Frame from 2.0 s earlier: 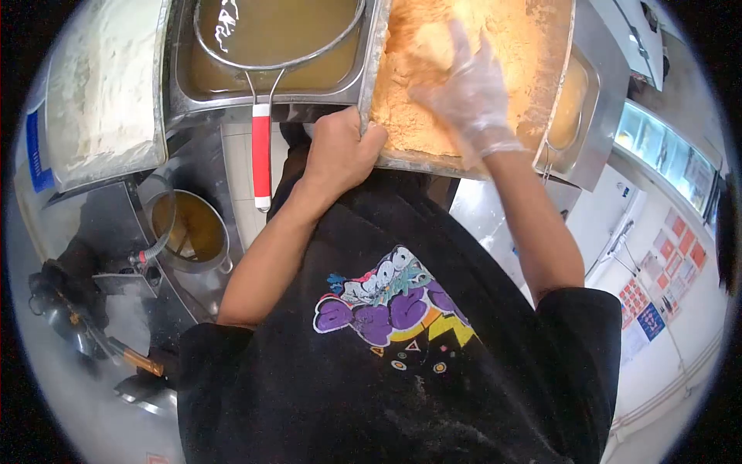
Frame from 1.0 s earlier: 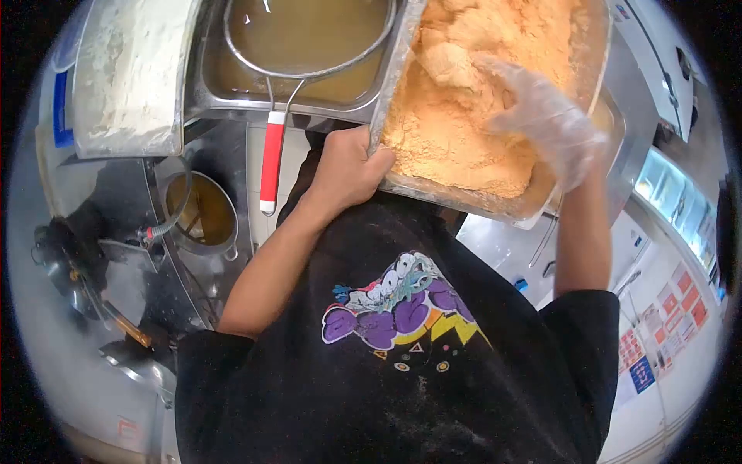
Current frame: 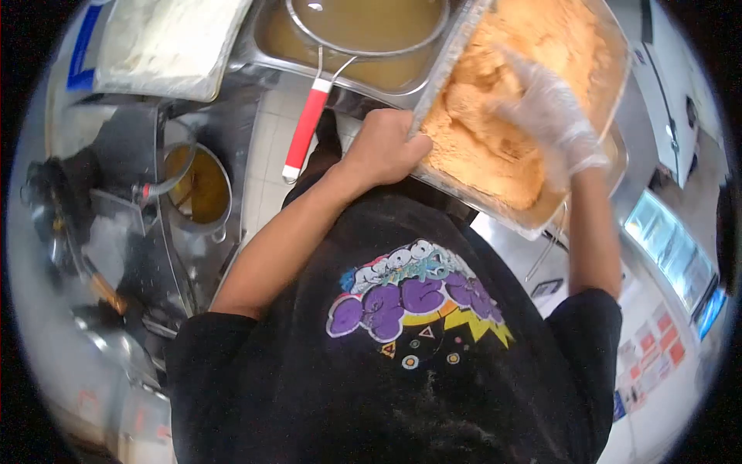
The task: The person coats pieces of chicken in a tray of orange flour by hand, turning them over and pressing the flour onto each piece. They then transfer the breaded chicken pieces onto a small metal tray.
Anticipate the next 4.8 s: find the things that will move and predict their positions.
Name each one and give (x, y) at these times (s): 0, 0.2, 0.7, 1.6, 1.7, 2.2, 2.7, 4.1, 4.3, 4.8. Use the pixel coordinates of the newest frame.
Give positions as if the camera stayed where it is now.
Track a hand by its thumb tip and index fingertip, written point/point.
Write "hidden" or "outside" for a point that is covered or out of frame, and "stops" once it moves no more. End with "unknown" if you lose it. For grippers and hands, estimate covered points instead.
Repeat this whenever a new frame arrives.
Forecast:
right hand: (500, 103)/(496, 51) (475, 139)/(485, 79) (512, 43)/(529, 36) outside outside (496, 144)/(505, 91) (533, 34)/outside (523, 81)/(530, 54) (476, 120)/(498, 74) (524, 44)/(541, 14)

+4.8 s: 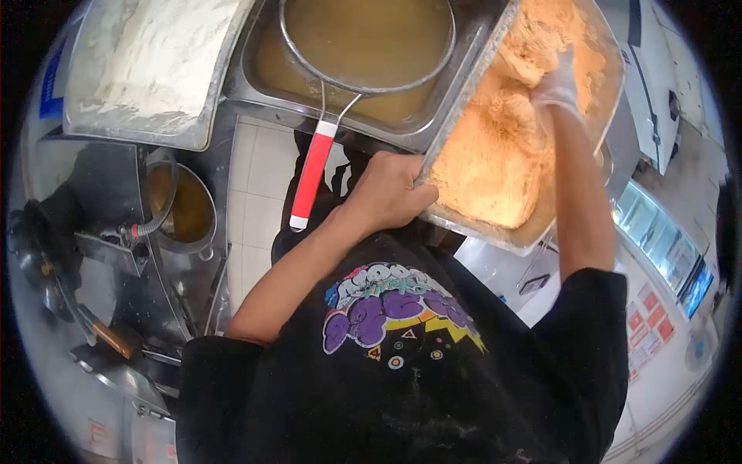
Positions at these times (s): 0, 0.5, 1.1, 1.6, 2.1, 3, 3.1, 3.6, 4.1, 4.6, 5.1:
right hand: (521, 62)/(540, 32) (544, 124)/(546, 86) (563, 112)/(550, 87) (477, 123)/(518, 73) (528, 61)/(546, 38) (528, 141)/(529, 133) (537, 115)/(534, 107) (477, 98)/(539, 62) (520, 43)/(551, 21) (553, 99)/(562, 74) (525, 136)/(528, 131)

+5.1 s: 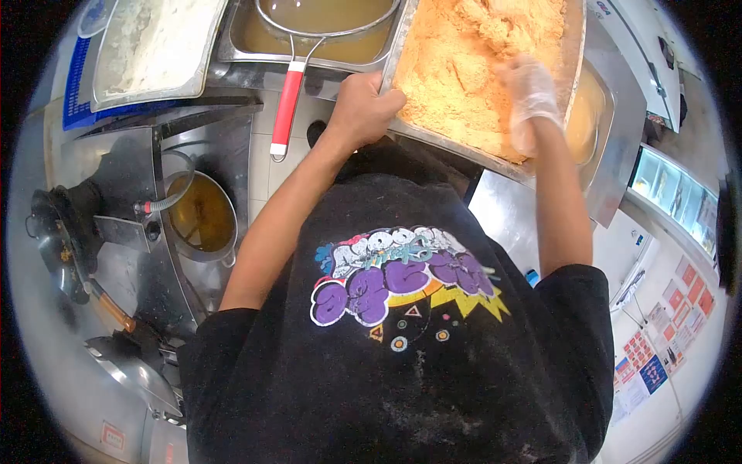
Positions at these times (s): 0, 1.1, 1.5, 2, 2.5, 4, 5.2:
breaded chicken piece: (471, 70) (472, 81) (477, 65) (471, 67) (484, 53) hidden outside
left hand: (400, 93)/(398, 93) (401, 94)/(397, 97) (401, 94)/(399, 95) (400, 95)/(396, 96) (402, 95)/(397, 98) (399, 94)/(382, 100) (400, 2)/(386, 3)
right hand: (500, 64)/(503, 62) (461, 68)/(476, 65) (485, 70)/(490, 70) (466, 69)/(474, 69) (478, 76)/(484, 75) outside (549, 33)/(539, 39)

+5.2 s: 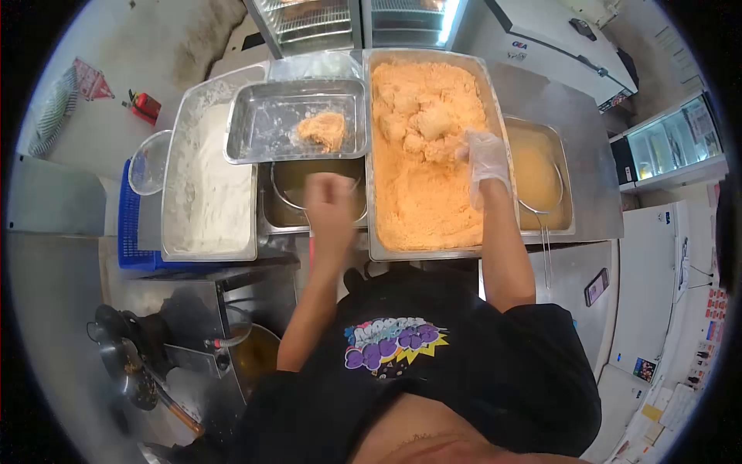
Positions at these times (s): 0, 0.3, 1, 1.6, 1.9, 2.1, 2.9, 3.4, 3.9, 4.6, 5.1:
breaded chicken piece: (442, 150) (442, 150) (442, 150) (423, 144) (432, 185) (427, 186) (421, 184) (421, 179) (419, 176) (431, 172) (427, 169)
left hand: (353, 180)/(347, 181) (470, 205)/(456, 196) (453, 211)/(443, 209) (342, 269)/(342, 273) (357, 272)/(355, 273) (372, 269)/(365, 268) (388, 248)/(370, 245) (387, 245)/(372, 240) stops
right hand: (464, 130)/(464, 137) (477, 127)/(459, 136) (449, 120)/(455, 120) (439, 151)/(438, 133) (447, 182)/(452, 176) (432, 178)/(434, 174) (417, 189)/(422, 184) (424, 180)/(425, 180) (439, 203)/(451, 195) (426, 180)/(428, 176) (425, 179)/(427, 172)

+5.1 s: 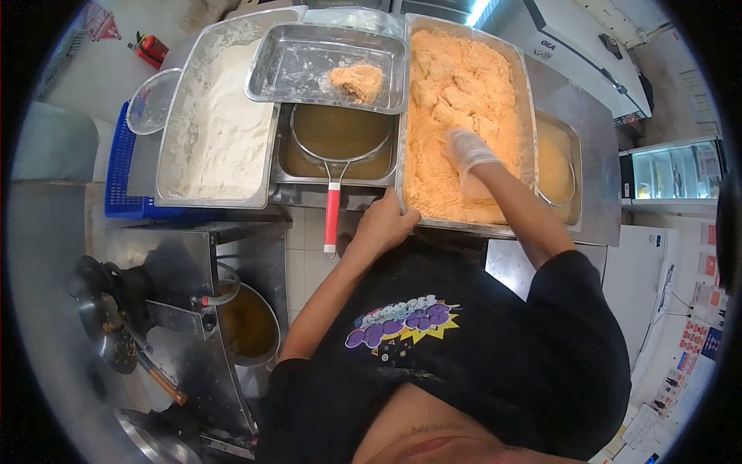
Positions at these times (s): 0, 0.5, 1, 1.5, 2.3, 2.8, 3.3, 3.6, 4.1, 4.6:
breaded chicken piece: (451, 142) (455, 139) (507, 141) (500, 126) (381, 71) stops
breaded chicken piece: hidden hidden hidden hidden (465, 118) (477, 136) (486, 144) (471, 152) (480, 166) (509, 143)
left hand: (412, 210)/(396, 198) (414, 210)/(398, 197) (412, 210)/(395, 200) (412, 207)/(395, 196) (412, 212)/(390, 204) (372, 277)/(379, 259) (374, 271)/(380, 254) (377, 267)/(383, 250) (391, 260)/(396, 244) (402, 243)/(404, 231)
right hand: (448, 151)/(451, 144) (452, 147)/(456, 145) (511, 147)/(517, 141) (502, 122)/(510, 123) (470, 113)/(472, 103) (481, 137)/(482, 132) (494, 144)/(497, 133) (475, 150)/(484, 145) (483, 180)/(482, 173) (510, 141)/(514, 131)

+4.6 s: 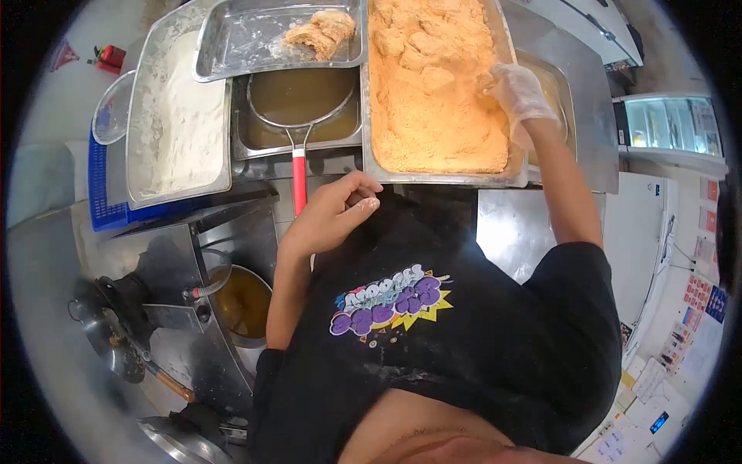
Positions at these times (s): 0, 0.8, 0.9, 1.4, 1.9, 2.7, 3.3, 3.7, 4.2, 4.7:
breaded chicken piece: (489, 86) (482, 67) (459, 39) (287, 33) stops
breaded chicken piece: hidden hidden hidden hidden (413, 53) (421, 54) (471, 50) (491, 88) outside (317, 10)
left hand: (374, 205)/(376, 191) (373, 168)/(360, 166) stops
right hand: (489, 82)/(494, 72) (486, 56)/(490, 56) (459, 31)/(467, 30) outside (415, 55)/(421, 49) (413, 53)/(421, 48) (472, 54)/(471, 42) (496, 92)/(497, 81) (391, 1)/outside (325, 6)/outside

